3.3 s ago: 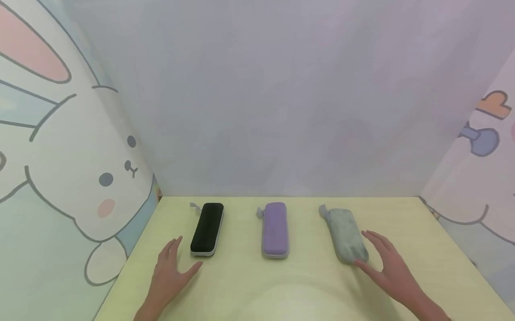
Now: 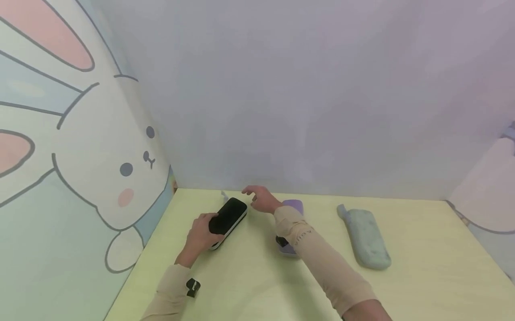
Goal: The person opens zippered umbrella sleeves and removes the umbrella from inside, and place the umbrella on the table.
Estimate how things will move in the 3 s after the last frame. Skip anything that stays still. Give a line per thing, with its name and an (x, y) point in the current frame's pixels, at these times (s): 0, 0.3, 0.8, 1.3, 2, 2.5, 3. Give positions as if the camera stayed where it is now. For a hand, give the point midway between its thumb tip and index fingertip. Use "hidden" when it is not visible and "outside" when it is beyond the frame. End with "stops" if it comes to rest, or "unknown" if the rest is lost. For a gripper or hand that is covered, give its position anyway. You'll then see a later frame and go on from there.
right hand: (247, 200) (247, 198) (240, 202) stops

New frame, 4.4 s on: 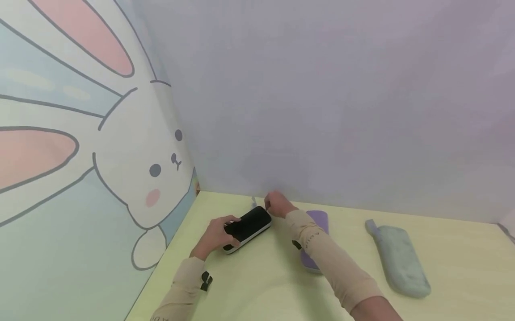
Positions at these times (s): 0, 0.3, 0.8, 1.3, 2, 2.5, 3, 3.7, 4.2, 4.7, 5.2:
right hand: (269, 211) (270, 213) (272, 215) (274, 215) (273, 217) (271, 219) (272, 221) (269, 224) (268, 226) (269, 227) (270, 231)

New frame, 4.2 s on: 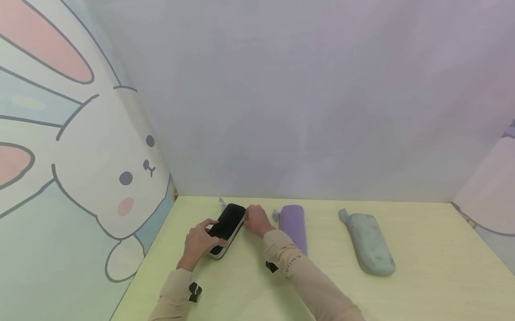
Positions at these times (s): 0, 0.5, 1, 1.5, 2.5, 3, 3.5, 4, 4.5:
right hand: (247, 223) (248, 224) (248, 228) (248, 228) (247, 230) (246, 231) (243, 237) stops

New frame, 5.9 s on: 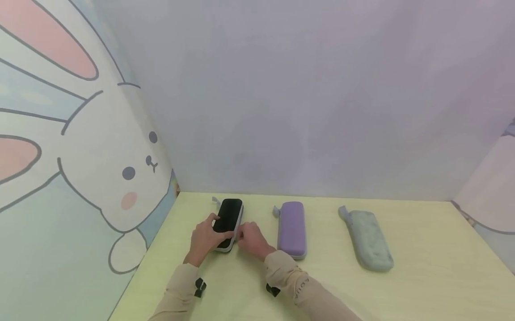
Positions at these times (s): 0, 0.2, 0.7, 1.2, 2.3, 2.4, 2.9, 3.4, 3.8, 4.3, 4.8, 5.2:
right hand: (241, 243) (240, 246) (241, 249) (243, 250) (247, 249) (248, 248) (252, 244) (254, 243) (256, 243) (256, 244) (255, 248) (252, 250)

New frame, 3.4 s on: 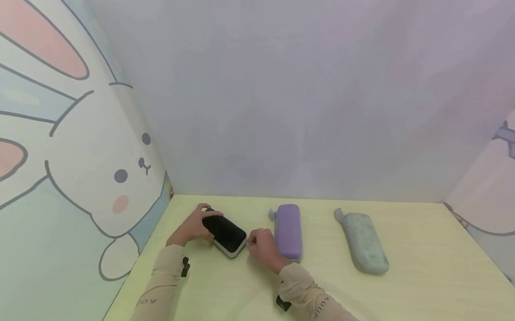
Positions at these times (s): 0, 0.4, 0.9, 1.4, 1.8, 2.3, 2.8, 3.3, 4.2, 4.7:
left hand: (214, 230) (215, 229) (215, 228) (215, 227) (216, 227) (216, 228) (215, 229) (208, 228) (203, 229) (203, 229)
right hand: (250, 246) (252, 247) (252, 247) (251, 252) (248, 254) (248, 254) (246, 255) (241, 252) (238, 254) (232, 251)

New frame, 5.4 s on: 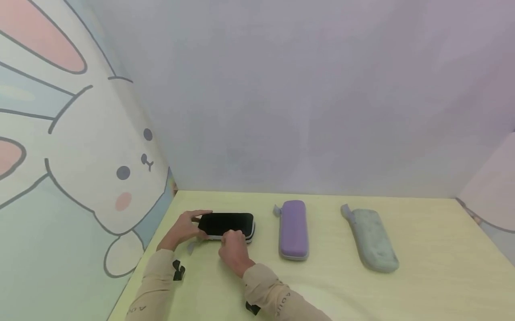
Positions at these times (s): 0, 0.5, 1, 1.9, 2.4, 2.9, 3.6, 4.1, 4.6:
black zippered umbrella case: (226, 226) (227, 226) (226, 226) (226, 226) (225, 228) (224, 234) (223, 245) stops
left hand: (208, 227) (209, 227) (208, 227) (207, 228) (205, 230) (203, 237) (200, 250) (204, 256) (203, 255)
right hand: (225, 249) (218, 252) (209, 249) (226, 233) (240, 218) (237, 215) (229, 229) (229, 229) (228, 223)

